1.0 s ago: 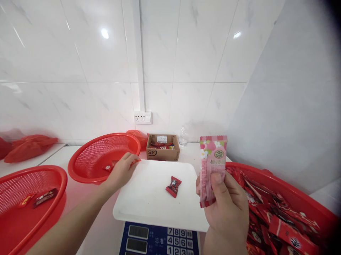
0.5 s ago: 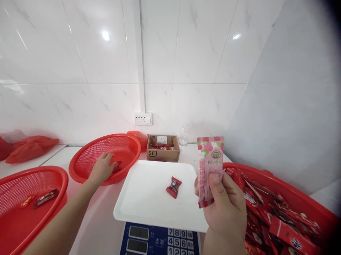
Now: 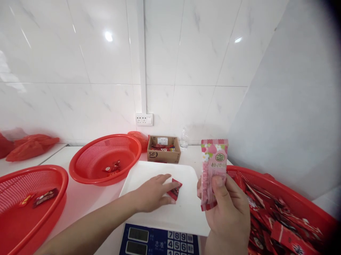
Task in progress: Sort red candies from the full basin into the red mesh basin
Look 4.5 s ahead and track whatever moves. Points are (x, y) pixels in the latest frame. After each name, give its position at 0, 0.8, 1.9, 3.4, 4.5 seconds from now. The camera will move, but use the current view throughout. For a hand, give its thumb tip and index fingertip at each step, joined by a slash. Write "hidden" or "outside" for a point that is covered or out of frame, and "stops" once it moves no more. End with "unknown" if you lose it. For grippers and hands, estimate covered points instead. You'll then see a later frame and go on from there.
pink lollipop packet: (214, 174) (213, 175) (209, 174) (151, 205) (139, 190)
small dark red candy: (175, 188) (172, 191) (124, 162) hidden hidden
left hand: (173, 203)/(178, 184) (169, 202)/(172, 202) (122, 167)/(125, 169) (143, 188)/(152, 200) (136, 189)/(144, 195)
right hand: (216, 175)/(205, 187) (215, 175)/(204, 187) (211, 175)/(202, 187) (146, 213)/(152, 234) (137, 200)/(148, 221)

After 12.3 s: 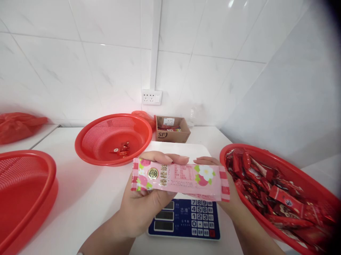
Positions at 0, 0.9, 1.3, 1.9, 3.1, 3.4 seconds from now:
pink lollipop packet: (180, 179) (176, 176) (177, 176) (176, 177) (185, 188) (184, 188)
left hand: (176, 186)/(168, 164) (175, 177)/(166, 160) (175, 176)/(166, 159) (175, 179)/(172, 163) (164, 186)/(176, 171) (160, 181)/(177, 173)
right hand: (203, 164)/(195, 163) (207, 192)/(211, 169) (209, 191)/(216, 172) (208, 179)/(207, 181) (214, 180)/(234, 194) (214, 182)/(236, 196)

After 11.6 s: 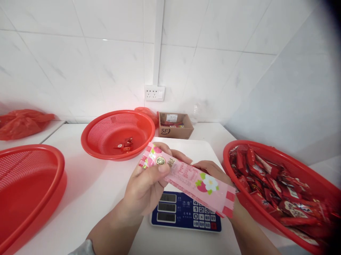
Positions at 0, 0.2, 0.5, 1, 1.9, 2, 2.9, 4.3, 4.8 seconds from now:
pink lollipop packet: (186, 179) (187, 179) (187, 179) (187, 180) (190, 190) (192, 185) (169, 165) (165, 163) (165, 163)
red packet with gold lettering: hidden hidden hidden (206, 174) (206, 174) (206, 174) (198, 176) (189, 168) (189, 168)
left hand: (171, 162)/(170, 155) (171, 162)/(172, 157) (171, 163)/(171, 156) (176, 167)/(174, 160) (175, 159)/(190, 150) (181, 161)/(199, 163) (171, 160)/(161, 171) outside outside
right hand: (198, 171)/(192, 169) (197, 170)/(190, 166) (202, 176)/(194, 172) (211, 198)/(202, 237) (201, 206)/(209, 224) (199, 205)/(205, 224) (203, 186)/(196, 180) (254, 205)/(237, 201) (263, 202)/(243, 187)

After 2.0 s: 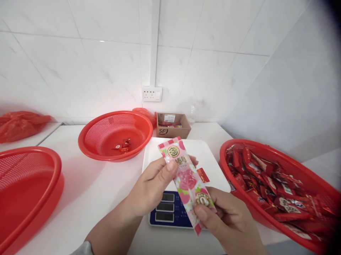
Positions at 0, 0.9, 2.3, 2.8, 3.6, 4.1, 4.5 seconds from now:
pink lollipop packet: (188, 184) (166, 165) (163, 163) (163, 163) (163, 163) (177, 154) (183, 156)
red packet with gold lettering: (202, 176) (195, 175) (187, 167) (187, 167) (187, 167) (185, 168) (203, 170)
orange-red candy packet: hidden (175, 176) (175, 176) (175, 176) (175, 176) (182, 171) (191, 168)
dark red packet with white label: hidden (181, 164) (181, 164) (181, 164) (181, 164) (185, 160) (194, 160)
dark red packet with white label: hidden hidden hidden hidden (197, 174) (198, 163) (214, 162)
left hand: (176, 161)/(194, 162) (169, 160)/(159, 171) outside outside (188, 181)/(185, 189) (175, 174)/(179, 158) (139, 158)/(136, 144)
right hand: (194, 203)/(201, 221) (200, 185)/(193, 179) (250, 202)/(234, 199) (258, 199)/(239, 185) (202, 167)/(195, 158) (192, 174)/(182, 162) (214, 163)/(203, 144)

